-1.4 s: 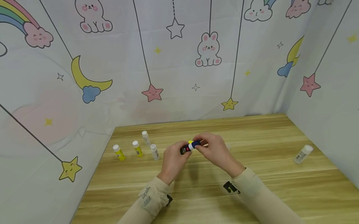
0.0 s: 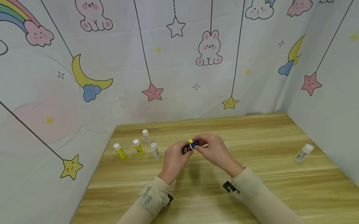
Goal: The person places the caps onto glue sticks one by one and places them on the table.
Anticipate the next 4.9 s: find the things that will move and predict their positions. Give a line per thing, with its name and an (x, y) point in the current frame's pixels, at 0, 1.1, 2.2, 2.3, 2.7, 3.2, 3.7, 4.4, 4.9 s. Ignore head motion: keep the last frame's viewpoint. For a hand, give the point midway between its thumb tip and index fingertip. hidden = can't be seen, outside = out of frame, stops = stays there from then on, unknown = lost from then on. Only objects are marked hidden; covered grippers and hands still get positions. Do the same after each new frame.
dark blue glue stick: (187, 148) (189, 147) (191, 147) (192, 146) (198, 144) (202, 143) (204, 145) (211, 145) (217, 145)
dark blue cap: (195, 144) (194, 144) (199, 141) (200, 141) (206, 138) (210, 138) (212, 140) (219, 140) (225, 140)
left hand: (189, 147) (189, 147) (168, 139) (166, 139) (158, 141) (155, 142) (154, 143) (153, 147) (155, 148)
right hand: (190, 143) (189, 144) (196, 140) (197, 139) (201, 137) (205, 137) (208, 138) (213, 139) (219, 138)

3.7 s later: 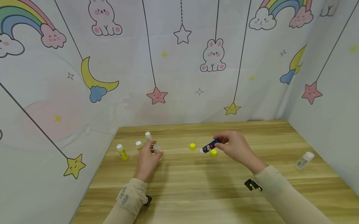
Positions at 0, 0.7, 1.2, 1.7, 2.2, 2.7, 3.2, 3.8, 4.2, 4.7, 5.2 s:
dark blue glue stick: (207, 148) (214, 149) (220, 148) (228, 148) (239, 147) (251, 148) (260, 149) (270, 151) (277, 153) (284, 157) (288, 159)
dark blue cap: (215, 143) (221, 144) (227, 144) (235, 143) (246, 143) (258, 143) (267, 144) (278, 145) (284, 147) (290, 150) (293, 151)
white glue stick: (157, 151) (157, 152) (158, 151) (160, 147) (163, 146) (165, 144) (168, 142) (169, 141) (170, 142) stops
left hand: (157, 145) (156, 149) (157, 150) (159, 148) (162, 146) (164, 144) (167, 141) (168, 140) (169, 141) stops
right hand: (210, 142) (216, 142) (221, 142) (229, 142) (240, 142) (251, 142) (259, 143) (268, 144) (275, 146) (281, 149) (285, 151)

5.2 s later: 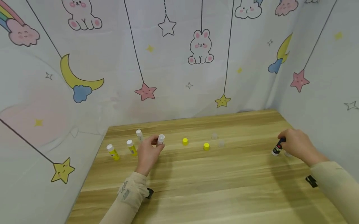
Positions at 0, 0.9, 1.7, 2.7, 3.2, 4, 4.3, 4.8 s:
right hand: (275, 140) (275, 138) (260, 128) (232, 131) (223, 135) (217, 141) stops

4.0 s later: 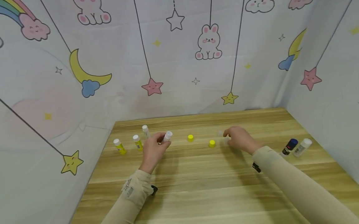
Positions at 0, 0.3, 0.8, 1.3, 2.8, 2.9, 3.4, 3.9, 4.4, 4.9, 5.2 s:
white glue stick: (167, 138) (167, 137) (167, 138) (167, 137) (173, 133) (174, 133) (177, 133) (179, 133) (182, 133) (183, 133) (185, 134)
clear plastic cap: (227, 141) (226, 140) (226, 141) (229, 138) (222, 131) (221, 131) (219, 130) (215, 129) (213, 129) stops
left hand: (167, 137) (166, 137) (166, 137) (167, 137) (172, 133) (173, 133) (176, 133) (178, 133) (180, 134) stops
right hand: (222, 138) (221, 139) (222, 140) (224, 138) (217, 130) (217, 130) (213, 129) (210, 129) (208, 129) (207, 130) (206, 130)

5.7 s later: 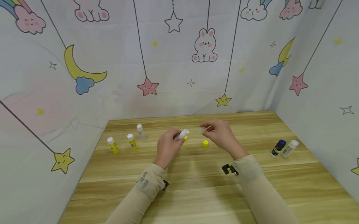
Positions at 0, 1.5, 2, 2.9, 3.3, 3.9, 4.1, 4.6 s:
clear plastic cap: (203, 130) (194, 132) (193, 133) (192, 134) stops
left hand: (180, 135) (184, 140) (184, 140) (185, 140) (185, 140) (185, 142) (185, 141) (174, 133)
right hand: (198, 130) (190, 132) (189, 132) (188, 133) stops

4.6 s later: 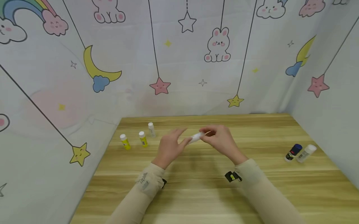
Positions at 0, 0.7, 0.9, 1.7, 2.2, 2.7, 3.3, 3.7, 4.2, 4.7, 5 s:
white glue stick: (195, 138) (212, 141) (221, 141) (237, 144) (247, 145) (259, 146) (274, 149) (279, 152) (280, 153) stops
clear plastic cap: (200, 135) (218, 136) (227, 137) (242, 139) (252, 140) (265, 141) (278, 143) (283, 146) stops
yellow glue stick: (144, 139) (144, 139) (144, 139) (145, 138) (145, 137) (147, 133) (151, 131) (151, 130) (153, 131) stops
left hand: (184, 133) (144, 127) (143, 130) (143, 136) (143, 135) (146, 133) (149, 131) (149, 130) (150, 131) stops
right hand: (196, 134) (213, 135) (222, 135) (236, 137) (245, 138) (257, 139) (270, 141) (275, 143) (277, 143) (273, 134) (261, 130)

